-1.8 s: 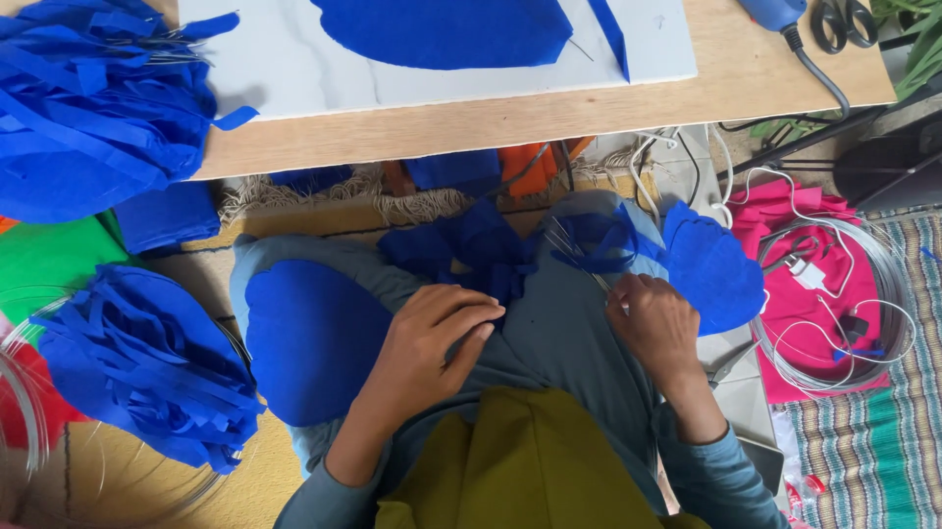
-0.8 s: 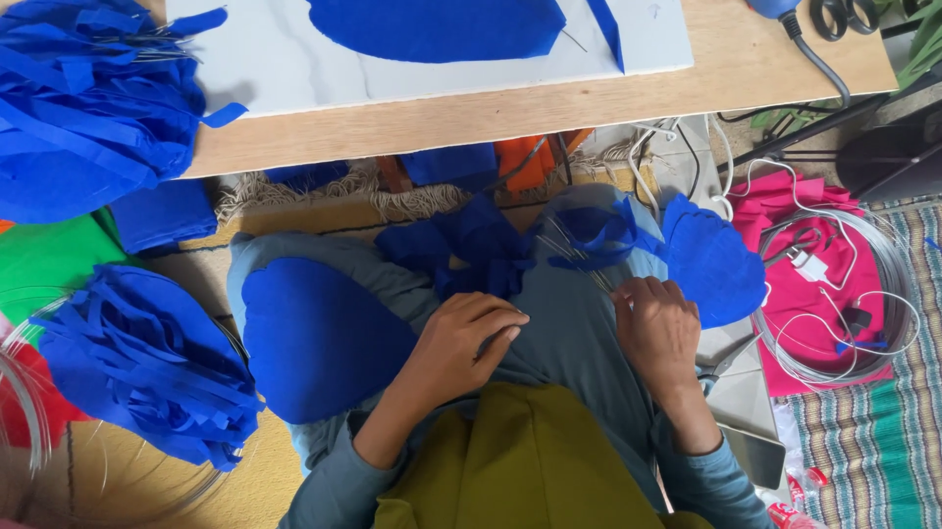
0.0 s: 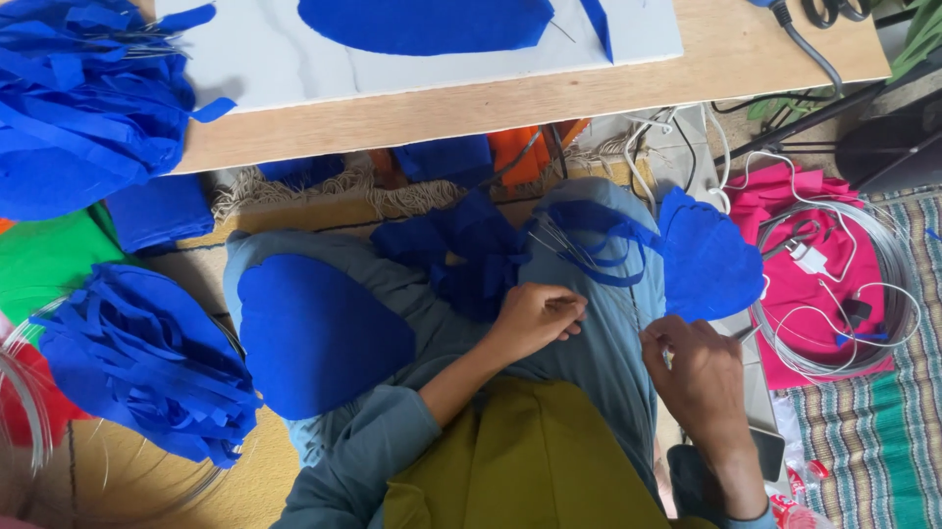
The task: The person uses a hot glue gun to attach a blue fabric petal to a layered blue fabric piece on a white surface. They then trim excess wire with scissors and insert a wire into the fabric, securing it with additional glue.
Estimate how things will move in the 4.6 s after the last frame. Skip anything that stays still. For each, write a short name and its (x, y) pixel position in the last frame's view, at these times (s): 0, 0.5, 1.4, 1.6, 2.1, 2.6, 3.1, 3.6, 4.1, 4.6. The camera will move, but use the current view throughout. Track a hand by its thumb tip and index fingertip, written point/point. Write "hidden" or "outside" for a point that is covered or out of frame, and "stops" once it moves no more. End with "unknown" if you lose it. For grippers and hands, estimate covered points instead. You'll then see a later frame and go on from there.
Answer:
thin silver wire: (631, 298) (636, 317) (533, 231) (540, 231) (528, 221) (515, 218) stops
left hand: (579, 312)/(584, 306) (582, 304)/(590, 298) (486, 161)/(494, 138) (496, 160)/(501, 141) (501, 174)/(504, 149) (481, 167)/(483, 145) (471, 171)/(473, 149) (472, 177)/(473, 142) (494, 210)/(483, 169) (500, 214)/(487, 173)
right hand: (649, 335)/(656, 336) (741, 411)/(737, 402) (694, 307)/(700, 273) (695, 257)/(688, 229) (553, 277)/(547, 250) (544, 279)/(538, 253) (537, 280)/(532, 255) (537, 278)/(527, 255) stops

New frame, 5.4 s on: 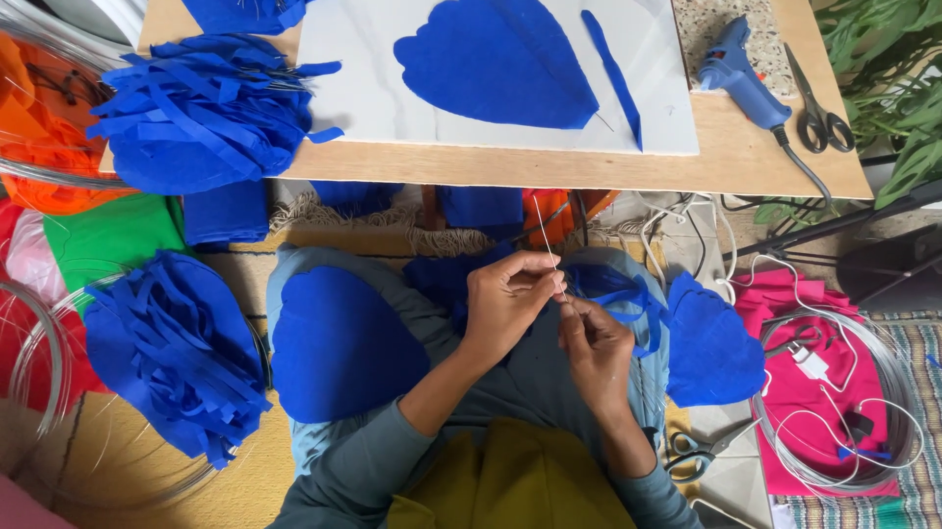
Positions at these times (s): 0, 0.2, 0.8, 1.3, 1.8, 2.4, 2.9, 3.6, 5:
thin silver wire: (552, 257) (545, 247) (532, 225) (530, 226) (532, 225) (544, 220) (546, 235) (547, 218) (487, 83)
left hand: (561, 278)/(561, 257) (550, 257)/(548, 237) (538, 230)/(534, 213) (539, 238)/(538, 221) (539, 237)/(539, 218) (552, 232)/(548, 215) (515, 184)/(508, 169) (531, 182)/(529, 168) (483, 109)/(471, 74)
right hand: (569, 307)/(557, 297) (568, 312)/(563, 285) (562, 295)/(575, 272) (566, 292)/(566, 287) (567, 294)/(566, 282) (567, 279)/(573, 253) (583, 288)/(578, 279) (586, 278)/(579, 270) (541, 115)/(520, 102)

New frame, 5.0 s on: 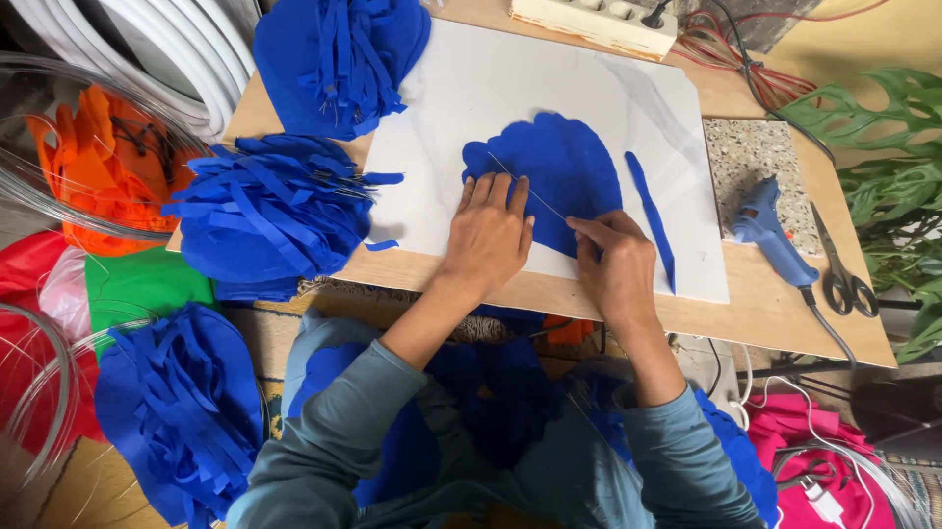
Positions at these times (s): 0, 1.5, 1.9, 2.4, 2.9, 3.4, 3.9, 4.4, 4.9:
thin silver wire: (539, 198) (558, 214) (557, 213) (563, 199) (566, 193) (575, 197) (581, 192) (584, 183) (564, 178)
left hand: (529, 217)/(521, 181) (532, 218)/(529, 183) (530, 216)/(529, 182) (530, 210)/(531, 167) (598, 256)/(601, 241) (606, 269)/(612, 254) (610, 284)/(615, 274) (611, 292)/(618, 281) (606, 279)/(608, 268)
right hand: (587, 237)/(568, 221) (636, 275)/(622, 259) (628, 270)/(622, 263) (622, 262)/(625, 265) (619, 280)/(606, 287) (614, 305)/(617, 303) (611, 315)/(610, 323) (615, 317)/(611, 319) (608, 324)/(611, 316)

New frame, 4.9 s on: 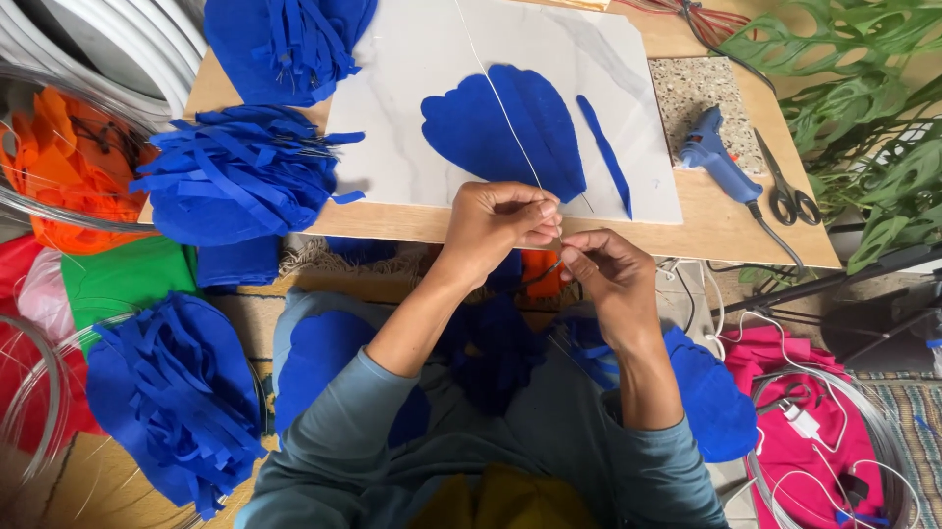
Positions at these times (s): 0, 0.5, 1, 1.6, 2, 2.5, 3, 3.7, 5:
thin silver wire: (511, 125) (500, 166) (554, 133) (517, 156) (518, 163) (518, 164) (517, 163) (525, 175) (525, 175)
left hand: (553, 206)/(555, 197) (515, 194)/(520, 189) (536, 163)/(522, 151) (510, 162)/(484, 134) (507, 164)/(488, 134) (505, 166)/(489, 136) (506, 166)/(487, 137) (507, 167)/(488, 139) (506, 177)/(488, 143)
right hand: (563, 252)/(566, 245) (552, 272)/(554, 260) (605, 207)/(595, 201) (564, 189)/(553, 182) (562, 193)/(548, 185) (564, 192)/(550, 185) (563, 189)/(549, 183) (595, 193)/(580, 191) (713, 191)/(734, 158)

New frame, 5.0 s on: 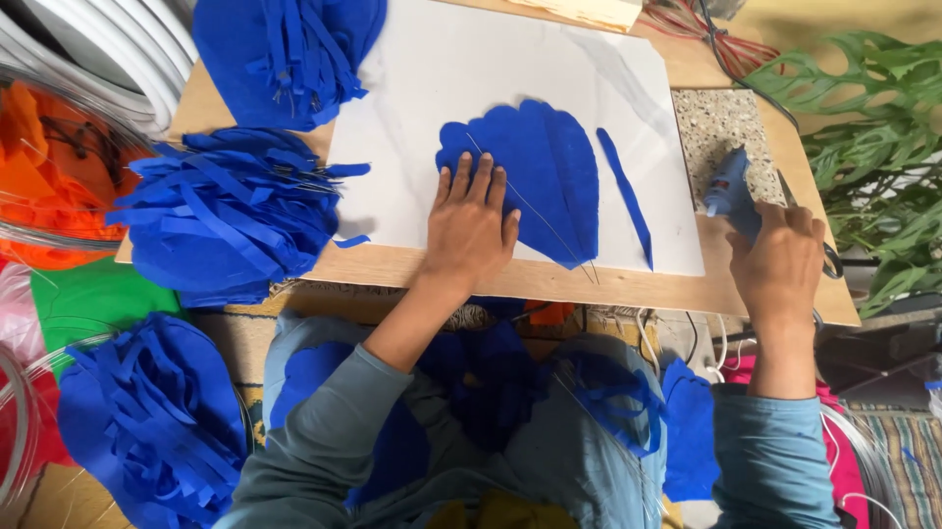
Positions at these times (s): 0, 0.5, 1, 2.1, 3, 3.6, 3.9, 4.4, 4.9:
blue hot glue gun: (734, 193) (853, 168) (665, 65) (513, 102) (510, 103) stops
right hand: (732, 239)/(758, 206) (817, 206)/(835, 180) (657, 95)/(649, 112) (503, 117)/(544, 140) (499, 113)/(541, 139) (492, 119)/(537, 142) (498, 123)/(541, 145) stops

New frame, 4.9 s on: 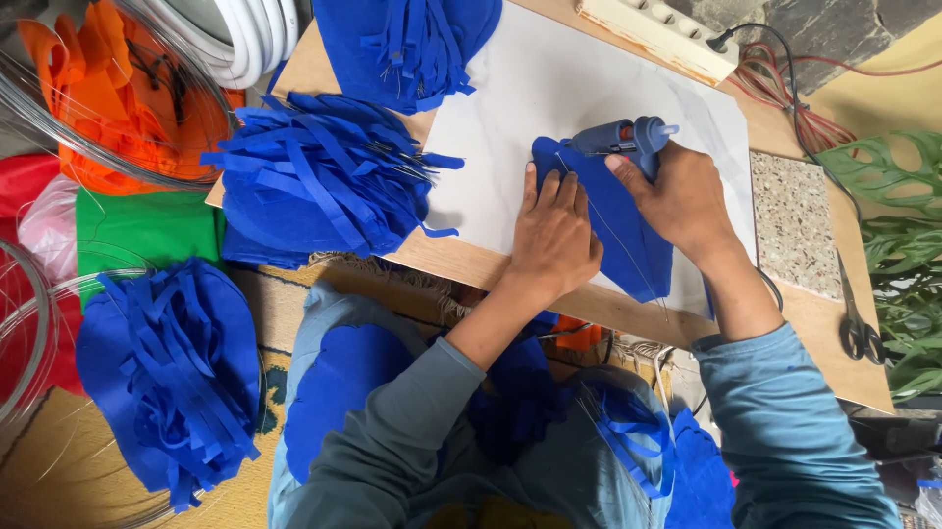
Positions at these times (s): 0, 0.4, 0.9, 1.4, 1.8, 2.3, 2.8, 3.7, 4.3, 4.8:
blue hot glue gun: (624, 140) (615, 147) (665, 117) (697, 153) (875, 256) (807, 253) (810, 262) stops
narrow blue fabric strip: (708, 303) (708, 303) (708, 303) (708, 303) (708, 303) (708, 303) (724, 250) (628, 215) (614, 214) (614, 216)
right hand: (609, 154)/(647, 184) (608, 164)/(645, 189) (652, 133)/(654, 166) (678, 185)/(708, 165) (858, 289)/(900, 264) (806, 293)/(829, 250) (706, 212)/(709, 206) (584, 156)/(589, 148) (581, 158)/(578, 148) (585, 157)/(573, 145)

